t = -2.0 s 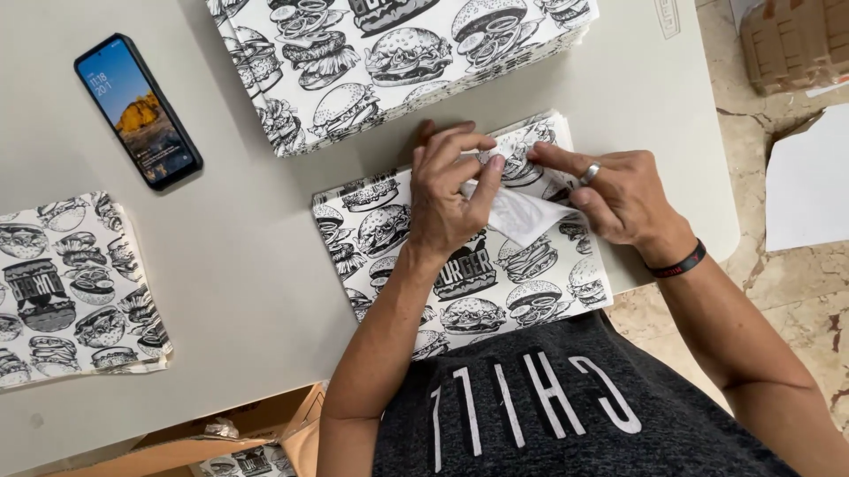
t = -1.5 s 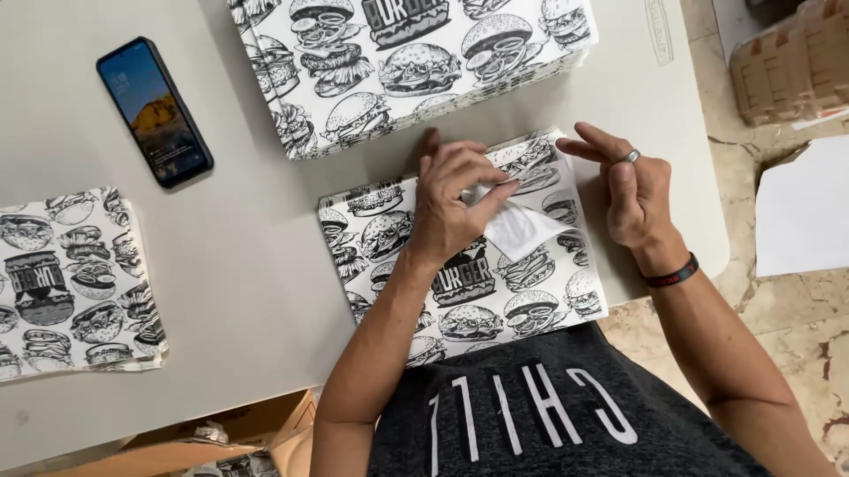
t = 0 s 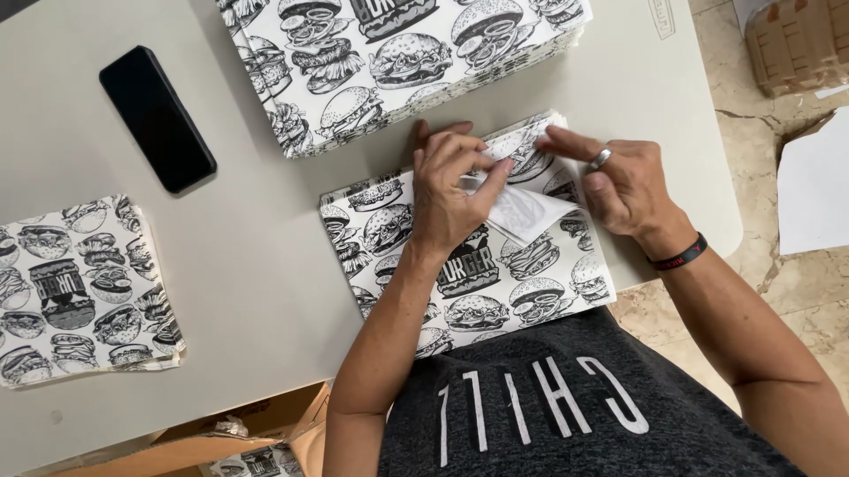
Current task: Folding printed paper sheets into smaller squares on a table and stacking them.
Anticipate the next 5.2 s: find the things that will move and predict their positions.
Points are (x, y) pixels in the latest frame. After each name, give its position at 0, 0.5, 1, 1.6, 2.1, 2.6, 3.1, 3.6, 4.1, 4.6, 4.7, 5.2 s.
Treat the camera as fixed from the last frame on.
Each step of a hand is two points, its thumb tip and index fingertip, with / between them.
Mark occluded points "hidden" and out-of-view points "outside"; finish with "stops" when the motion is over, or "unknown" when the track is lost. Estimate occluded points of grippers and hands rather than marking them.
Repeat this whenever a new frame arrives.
left hand: (508, 163)/(490, 179) (492, 153)/(482, 194) (485, 156)/(486, 193) (487, 157)/(486, 187) (500, 159)/(483, 170) (500, 162)/(479, 190) (498, 154)/(484, 186) (495, 153)/(480, 190) (503, 158)/(479, 191) (494, 154)/(481, 188) (500, 159)/(482, 189) (493, 154)/(477, 192)
right hand: (588, 170)/(547, 129) (584, 165)/(549, 125) (594, 158)/(556, 116) (597, 162)/(556, 116) (607, 169)/(563, 113) (585, 177)/(543, 127) (589, 168)/(547, 121) (593, 162)/(552, 118) (613, 154)/(575, 103) (584, 163)/(547, 124) (583, 172)/(544, 128) (589, 154)/(548, 118)

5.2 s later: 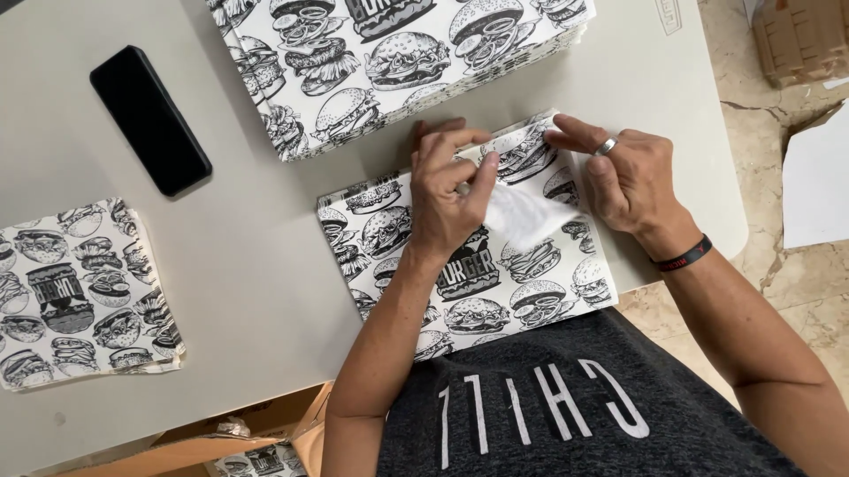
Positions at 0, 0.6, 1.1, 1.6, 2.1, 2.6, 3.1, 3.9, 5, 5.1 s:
left hand: (494, 155)/(478, 193) (491, 156)/(478, 183) (502, 159)/(485, 177) (505, 159)/(482, 192) (484, 150)/(483, 182) (504, 158)/(480, 191) (499, 159)/(483, 189) (511, 168)/(509, 148) (529, 187)/(500, 190) (525, 189)/(501, 190)
right hand: (594, 155)/(551, 117) (612, 157)/(566, 110) (618, 157)/(571, 108) (592, 159)/(553, 117) (612, 153)/(567, 109) (600, 169)/(558, 120) (592, 159)/(555, 118) (552, 162)/(550, 159) (560, 180)/(574, 133) (559, 186)/(565, 154)

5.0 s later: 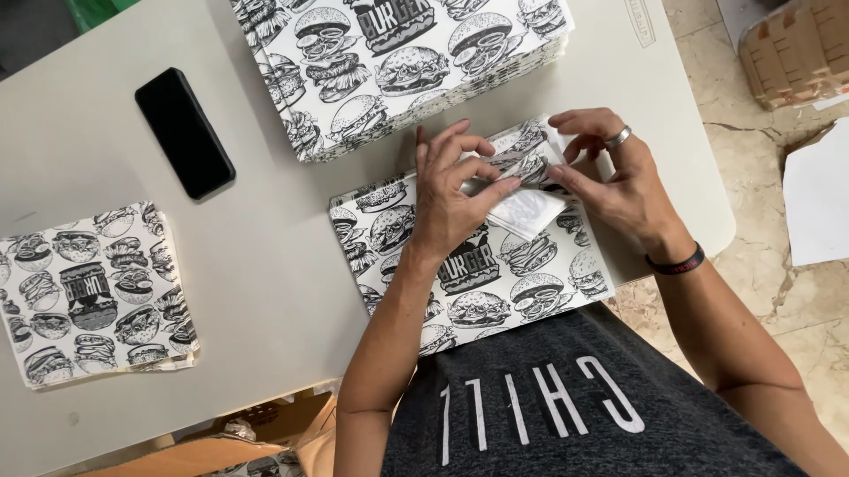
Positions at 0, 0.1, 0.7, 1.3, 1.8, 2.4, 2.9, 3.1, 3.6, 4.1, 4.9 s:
left hand: (520, 182)/(494, 186) (518, 184)/(496, 187) (507, 177)/(530, 151) (509, 173)/(502, 155) (507, 172)/(509, 164) (505, 170)/(510, 166) (494, 209)/(491, 215) (497, 178)/(499, 155) (511, 174)/(515, 159) (511, 185)/(505, 187) (505, 181)/(512, 153)
right hand: (547, 172)/(556, 128) (547, 178)/(550, 148) (551, 168)/(539, 165) (558, 167)/(558, 169) (552, 172)/(548, 169) (572, 137)/(543, 144) (550, 166)/(547, 167) (547, 165)/(549, 168) (537, 173)/(554, 179) (545, 160)/(550, 173) (540, 176)/(542, 170)

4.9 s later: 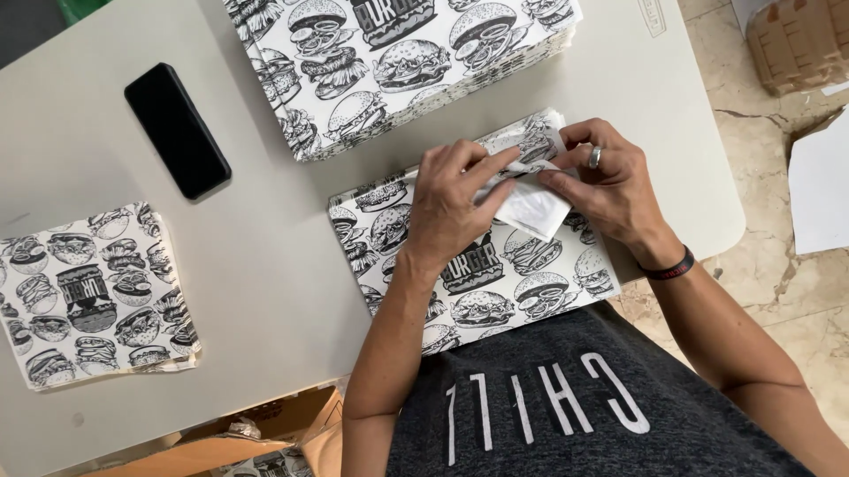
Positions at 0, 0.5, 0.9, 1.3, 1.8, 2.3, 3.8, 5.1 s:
left hand: (508, 180)/(515, 152) (513, 182)/(514, 179) (513, 190)/(514, 183) (515, 191)/(516, 185) (523, 199)/(532, 182) (472, 164)/(497, 157) (474, 156)/(487, 182) (498, 159)/(475, 190)
right hand: (544, 175)/(546, 168) (557, 168)/(542, 150) (565, 168)/(544, 151) (567, 164)/(544, 149) (587, 154)/(546, 146) (560, 259)/(545, 179) (577, 195)/(532, 190) (574, 159)/(545, 126)

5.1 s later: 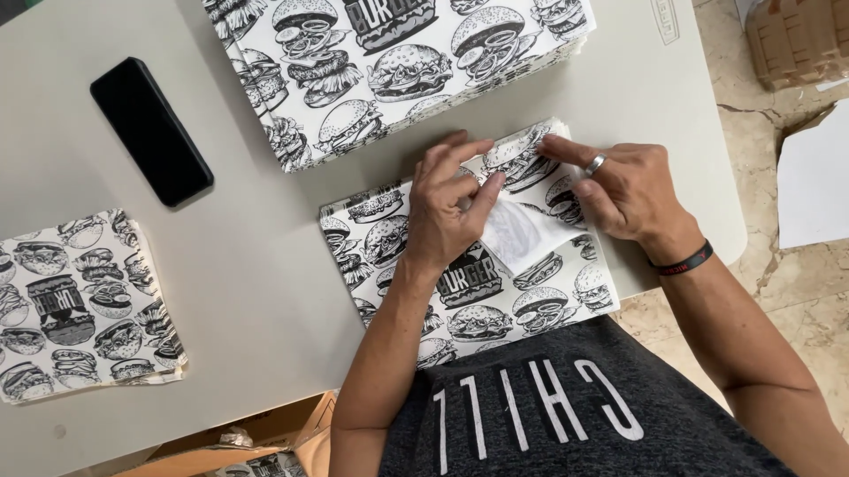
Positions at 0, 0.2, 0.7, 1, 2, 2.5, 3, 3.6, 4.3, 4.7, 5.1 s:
left hand: (502, 176)/(476, 207) (506, 177)/(481, 209) (498, 179)/(482, 183) (496, 171)/(480, 206) (498, 171)/(473, 207) (485, 170)/(480, 186) (499, 172)/(476, 205) (491, 170)/(474, 201) (490, 170)/(476, 202) (497, 173)/(470, 206) (490, 172)/(482, 180)
right hand: (581, 179)/(550, 140) (578, 185)/(546, 145) (623, 168)/(567, 124) (593, 169)/(550, 132) (600, 173)/(549, 134) (617, 156)/(569, 119) (579, 181)/(537, 141) (599, 158)/(556, 127) (604, 154)/(559, 124) (589, 177)/(544, 136) (619, 152)/(571, 116)

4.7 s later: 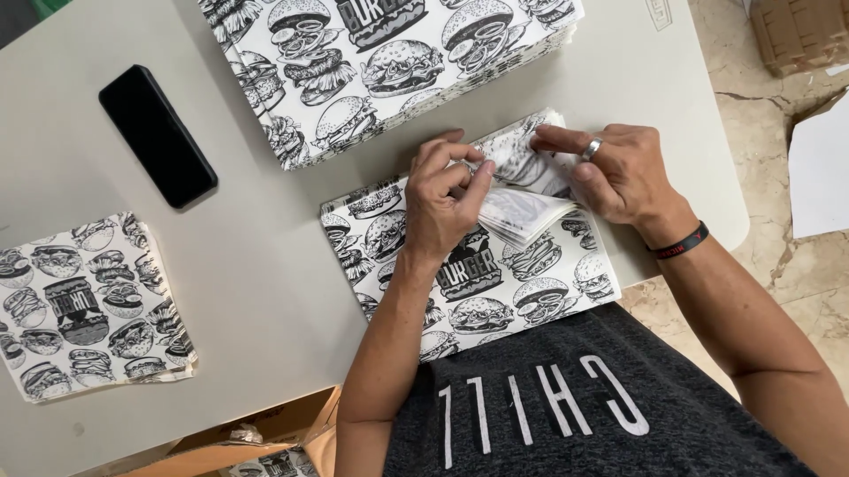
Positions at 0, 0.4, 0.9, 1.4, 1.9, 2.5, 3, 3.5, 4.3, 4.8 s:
left hand: (491, 165)/(466, 199) (483, 164)/(477, 172) (493, 164)/(470, 198) (479, 164)/(471, 189) (496, 167)/(471, 198) (495, 168)/(468, 203) (470, 171)/(485, 184) (490, 181)/(505, 145) (509, 178)/(493, 184) (503, 186)/(490, 179)
right hand: (580, 164)/(536, 126) (610, 139)/(562, 106) (581, 148)/(543, 122) (606, 137)/(561, 107) (570, 156)/(550, 150) (612, 146)/(552, 120) (538, 241)/(514, 219) (555, 199)/(530, 193) (567, 158)/(538, 135) (602, 146)/(560, 115)

